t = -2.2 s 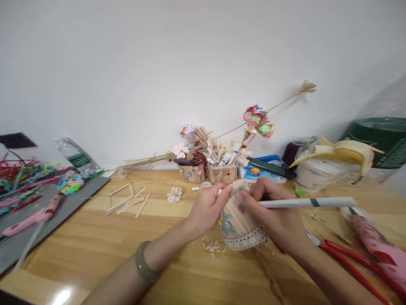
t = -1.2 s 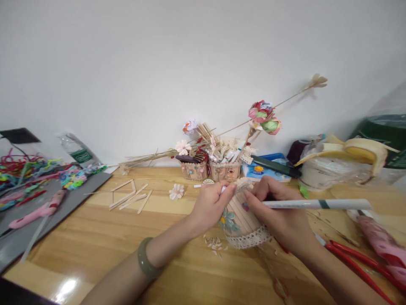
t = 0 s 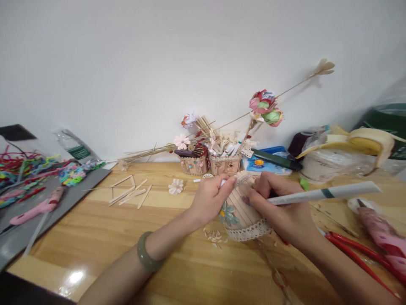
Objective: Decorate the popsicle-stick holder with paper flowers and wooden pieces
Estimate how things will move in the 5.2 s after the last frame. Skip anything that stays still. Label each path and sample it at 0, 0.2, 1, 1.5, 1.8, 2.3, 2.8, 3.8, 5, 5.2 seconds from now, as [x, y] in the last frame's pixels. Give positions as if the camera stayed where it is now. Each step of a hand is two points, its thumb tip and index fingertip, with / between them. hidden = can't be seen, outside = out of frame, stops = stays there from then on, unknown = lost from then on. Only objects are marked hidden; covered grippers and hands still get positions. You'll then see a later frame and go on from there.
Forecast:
popsicle-stick holder with lace trim: [242, 209] [243, 210] [244, 208] [245, 212] [246, 211] [235, 189] [232, 187] [244, 205] stops
white marker with green band: [314, 195] [316, 196] [321, 190] [313, 192] [312, 193] [346, 184] [328, 192] [322, 207] [310, 206] [311, 207]
left hand: [234, 178]/[225, 194] [233, 178]/[227, 194] [234, 179]/[225, 195] [234, 179]/[230, 195] [233, 179]/[226, 196] [232, 177]/[222, 190] [240, 190]/[233, 194] [237, 176]/[230, 190] stops
right hand: [249, 191]/[271, 204] [248, 190]/[268, 204] [252, 183]/[274, 199] [252, 185]/[271, 199] [254, 187]/[273, 200] [277, 167]/[291, 188] [262, 174]/[276, 187] [256, 185]/[275, 198] [251, 186]/[270, 202] [249, 184]/[269, 202]

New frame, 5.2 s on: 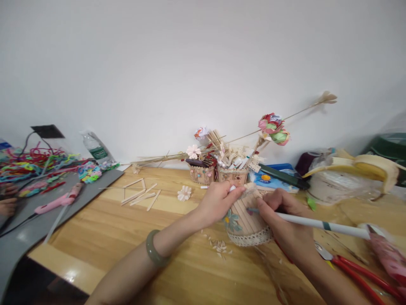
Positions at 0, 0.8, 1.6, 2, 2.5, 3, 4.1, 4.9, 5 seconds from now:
popsicle-stick holder with lace trim: [247, 217] [248, 216] [249, 217] [249, 217] [251, 217] [243, 202] [241, 199] [234, 196] [234, 196]
white marker with green band: [312, 223] [317, 222] [317, 222] [316, 223] [328, 218] [332, 217] [323, 219] [298, 216] [298, 216]
small white marker cap: [232, 188] [232, 189] [232, 188] [232, 188] [232, 188] [231, 189] [237, 195] [254, 213] [255, 214]
left hand: [245, 187]/[238, 199] [244, 187]/[234, 200] [244, 187]/[233, 200] [244, 187]/[236, 199] [244, 187]/[235, 200] [242, 190]/[237, 196] [248, 199]/[246, 201] unknown
right hand: [256, 197]/[273, 216] [261, 197]/[280, 217] [261, 198]/[279, 216] [260, 200]/[279, 217] [271, 193]/[288, 214] [274, 187]/[289, 208] [286, 189]/[284, 211] [262, 196]/[267, 217] [261, 197]/[266, 217]

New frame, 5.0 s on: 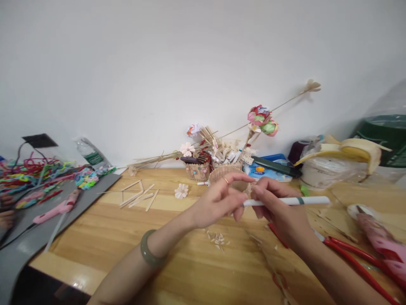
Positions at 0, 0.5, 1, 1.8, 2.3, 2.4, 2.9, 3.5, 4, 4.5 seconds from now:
popsicle-stick holder with lace trim: [226, 180] [226, 180] [226, 180] [226, 180] [226, 180] [226, 180] [226, 180] [235, 190] [235, 199] [235, 207]
white marker with green band: [285, 202] [281, 235] [278, 192] [226, 137] hidden hidden hidden hidden hidden hidden
small white marker cap: [246, 203] [235, 243] [239, 200] hidden hidden hidden hidden hidden hidden hidden
left hand: [247, 189]/[255, 183] [225, 203]/[244, 219] [252, 200]/[249, 199] unknown
right hand: [250, 186]/[257, 206] [237, 211]/[234, 230] [273, 173]/[269, 188] [226, 142]/[230, 135] [226, 147]/[228, 139] [234, 139]/[234, 134] [265, 180]/[256, 181] [260, 177]/[252, 175] [257, 224]/[261, 171] [255, 229]/[261, 177]

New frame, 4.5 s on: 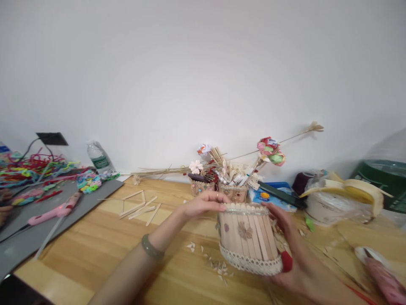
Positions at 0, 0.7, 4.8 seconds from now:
popsicle-stick holder with lace trim: [248, 238] [234, 209] [241, 209]
left hand: [228, 210]/[229, 211] [224, 195]/[223, 197] [230, 229]/[222, 235]
right hand: [261, 262]/[268, 207] [264, 230]/[267, 202] [253, 214]/[253, 210]

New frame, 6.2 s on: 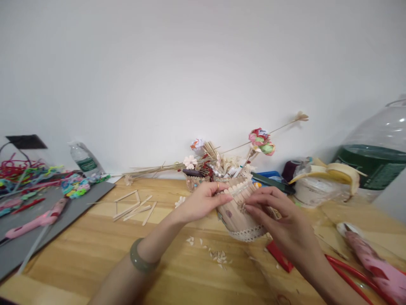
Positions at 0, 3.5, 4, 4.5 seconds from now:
popsicle-stick holder with lace trim: [241, 212] [242, 203] stops
red and yellow scissors: [336, 266] [336, 266] [348, 261] [363, 255]
flat wooden stick: [150, 213] [250, 256] [270, 262] [271, 256]
left hand: [238, 197]/[236, 202] [257, 257]/[249, 235] [287, 257]/[266, 243] [284, 237]/[264, 237]

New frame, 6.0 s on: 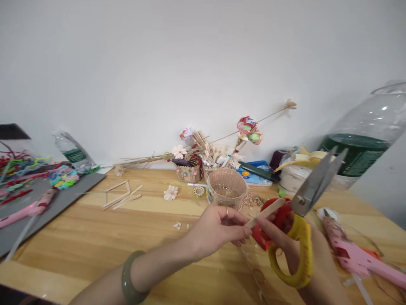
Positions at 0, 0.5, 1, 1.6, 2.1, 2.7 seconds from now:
red and yellow scissors: [298, 216] [315, 214] [335, 215] [293, 219] [306, 223] [283, 257]
flat wooden stick: [265, 213] [274, 214] [274, 219] [246, 224] [258, 231] [241, 217]
left hand: [262, 232]/[251, 229] [260, 228]/[253, 232] [260, 234]/[249, 234] [259, 231]/[244, 227] [272, 247]/[256, 243] [254, 216]/[248, 224]
right hand: [257, 216]/[264, 223] [265, 213]/[275, 218] [275, 213]/[282, 218] [255, 226]/[256, 226] [261, 223]/[270, 226] [267, 274]/[272, 261]

